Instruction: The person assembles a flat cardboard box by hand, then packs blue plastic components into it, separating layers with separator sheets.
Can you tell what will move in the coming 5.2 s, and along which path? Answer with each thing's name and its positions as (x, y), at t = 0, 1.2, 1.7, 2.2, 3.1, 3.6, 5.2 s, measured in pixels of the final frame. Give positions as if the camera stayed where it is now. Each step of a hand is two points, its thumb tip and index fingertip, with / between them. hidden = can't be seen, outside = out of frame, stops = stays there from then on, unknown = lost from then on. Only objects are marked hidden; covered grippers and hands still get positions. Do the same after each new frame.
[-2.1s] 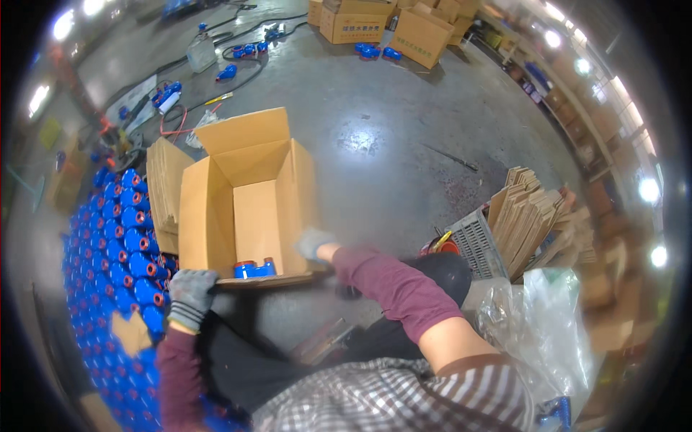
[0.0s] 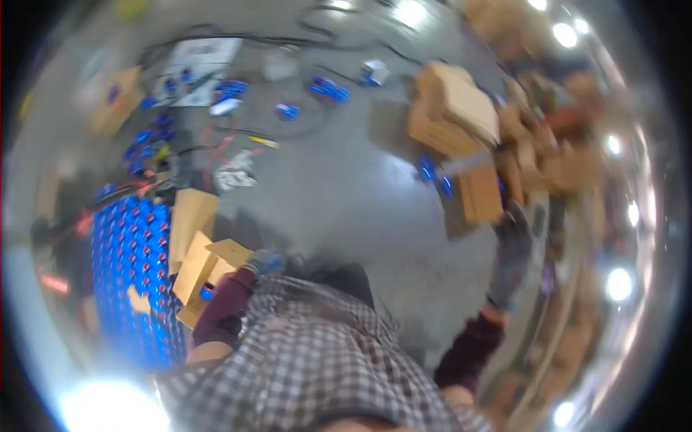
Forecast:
blue component with red rims: hidden (158, 125) (158, 125) (158, 125) (164, 127) (174, 119) (253, 112)
blue component with red rims: hidden (158, 139) (158, 139) (158, 139) (164, 143) (177, 126) (241, 130)
pair of blue components: hidden (147, 167) (147, 167) (147, 167) (150, 167) (145, 144) (386, 239)
left hand: (269, 274)/(268, 271) (209, 167)/(208, 171) (158, 142)/(150, 147) (159, 178)/(155, 181) (165, 169)/(161, 165) (154, 147)/(152, 146) (385, 215)/(391, 231)
right hand: (515, 253)/(516, 229) (257, 84)/(264, 88) (237, 82)/(242, 82) (203, 123)/(203, 122) (170, 135)/(170, 135) (181, 120)/(185, 118) (243, 106)/(244, 107)

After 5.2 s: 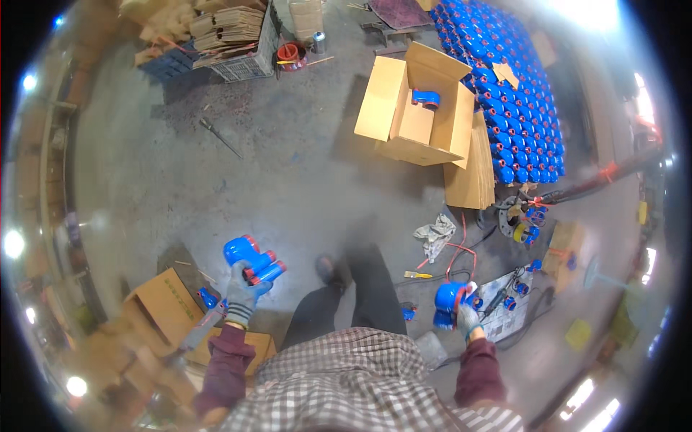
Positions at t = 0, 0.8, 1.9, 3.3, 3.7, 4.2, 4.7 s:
blue component with red rims: (446, 315) (314, 103) (292, 100) hidden hidden hidden hidden
blue component with red rims: (452, 295) (299, 107) (278, 93) hidden hidden hidden hidden
pair of blue components: (253, 262) (235, 119) (250, 99) hidden hidden hidden hidden
left hand: (267, 288)/(251, 271) (238, 136)/(232, 127) (237, 118)/(243, 108) (483, 245)/(482, 241) (542, 262)/(541, 257) (553, 265)/(548, 259) (534, 201)/(537, 195)
right hand: (458, 317)/(457, 316) (302, 111)/(308, 115) (274, 193)/(278, 196) (413, 377)/(410, 374) (514, 354)/(509, 353) (541, 301)/(541, 296) (522, 240)/(517, 244)

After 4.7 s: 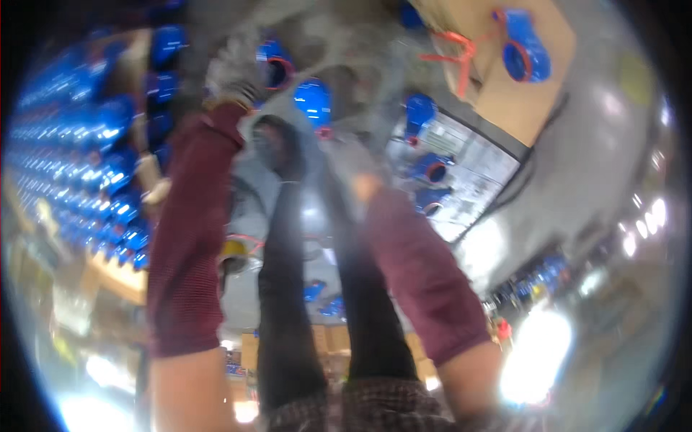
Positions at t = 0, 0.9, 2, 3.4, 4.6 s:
pair of blue components: (270, 65) (259, 68) (229, 99) (229, 99) (280, 69)
blue component with red rims: (314, 105) (351, 92) (332, 101) (320, 156) (401, 86)
blue component with red rims: (418, 114) (418, 114) (401, 122) (308, 107) (431, 118)
left hand: (228, 74)/(225, 47) (271, 67)/(273, 70) (270, 160)/(276, 159) (284, 140)/(264, 122) (262, 103)/(274, 95)
right hand: (302, 152)/(311, 150) (354, 133)/(358, 126) (405, 142)/(402, 149) (361, 157)/(349, 165) (361, 121)/(366, 125)

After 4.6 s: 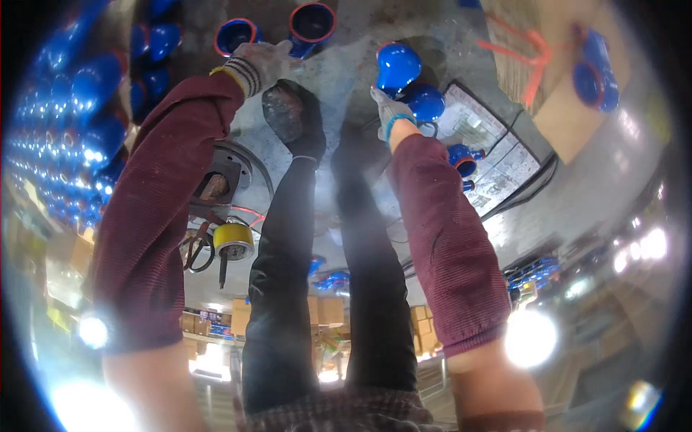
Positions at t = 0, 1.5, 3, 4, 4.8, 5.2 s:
pair of blue components: (276, 35) (259, 391) (127, 302) (121, 296) stops
blue component with red rims: (397, 68) hidden (110, 285) stops
blue component with red rims: (423, 105) hidden (115, 285) (120, 288) stops
left hand: (248, 72)/(262, 64) (268, 384)/(262, 381) (130, 299)/(128, 297) (154, 321)/(157, 321) (84, 354)/(84, 349) (52, 356)/(51, 354)
right hand: (349, 99)/(352, 104) (350, 384)/(384, 381) (116, 289)/(123, 285) (125, 333)/(124, 326) (115, 371)/(119, 363) (107, 366)/(110, 360)

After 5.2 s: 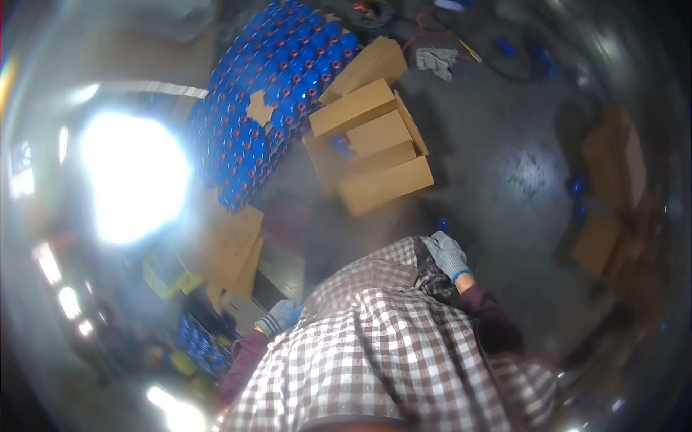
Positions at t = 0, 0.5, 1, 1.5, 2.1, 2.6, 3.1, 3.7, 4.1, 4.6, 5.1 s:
open cardboard box: (370, 148) (370, 148) (370, 148) (371, 139) (375, 164) (355, 169) (348, 172) (354, 167) (354, 167) (350, 167) (342, 177)
cardboard separator sheet: (381, 162) (381, 162) (381, 162) (381, 162) (381, 162) (381, 162) (374, 182) (369, 169) (347, 168) stops
blue component with red rims: (407, 241) (407, 241) (407, 241) (407, 241) (407, 241) (407, 241) (407, 241) (407, 241) (407, 241) (406, 242) (376, 224)
left hand: (302, 306)/(303, 310) (239, 242)/(239, 245) (276, 165)/(280, 160) (333, 125)/(346, 101) (336, 155)/(344, 138) (317, 167)/(318, 155) (346, 197)/(358, 203) (346, 187)/(353, 190) (328, 179)/(340, 183) (308, 173)/(319, 172) (358, 192)/(373, 185)
right hand: (425, 242)/(433, 243) (341, 314)/(337, 309) (335, 261)/(342, 260) (357, 181)/(377, 183) (364, 213)/(381, 209) (354, 212)/(371, 210) (345, 217)/(356, 218) (340, 208)/(358, 208) (394, 242)/(401, 248) (402, 245)/(406, 247) (376, 240)/(379, 235)

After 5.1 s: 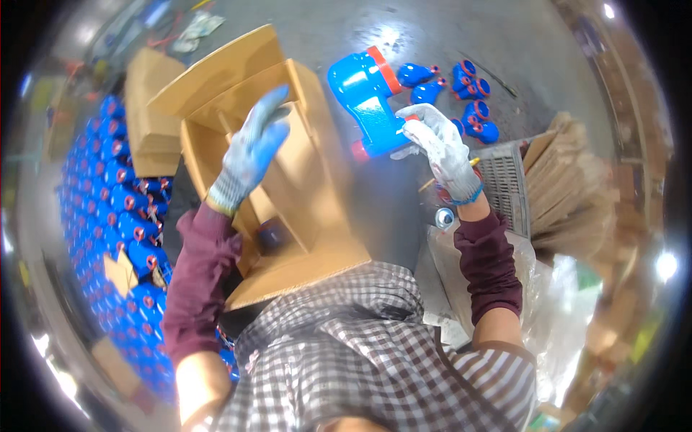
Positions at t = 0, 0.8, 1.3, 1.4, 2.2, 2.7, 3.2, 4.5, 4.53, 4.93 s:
cardboard separator sheet: (270, 189) (270, 189) (270, 189) (270, 189) (270, 189) (270, 189) (270, 189) (268, 155) (268, 157) (282, 178)
blue component with red rims: (370, 103) (229, 156) (224, 148) (227, 149) (223, 183) (215, 191) (252, 202) (289, 176) (287, 180) (327, 201)
left hand: (276, 125)/(280, 95) (193, 171)/(237, 153) (183, 179)/(206, 157) (186, 178)/(206, 156) (191, 216)/(204, 200) (206, 231)/(199, 220) (243, 263)/(238, 249) (263, 185)/(271, 169) (264, 183)/(271, 169) (270, 189)/(267, 158)
right hand: (412, 124)/(401, 118) (259, 118)/(245, 146) (284, 127)/(250, 154) (286, 129)/(253, 157) (250, 218)/(250, 207) (251, 239)/(240, 214) (268, 144)/(251, 159) (302, 158)/(298, 151) (297, 160)/(301, 154) (321, 192)/(318, 184)

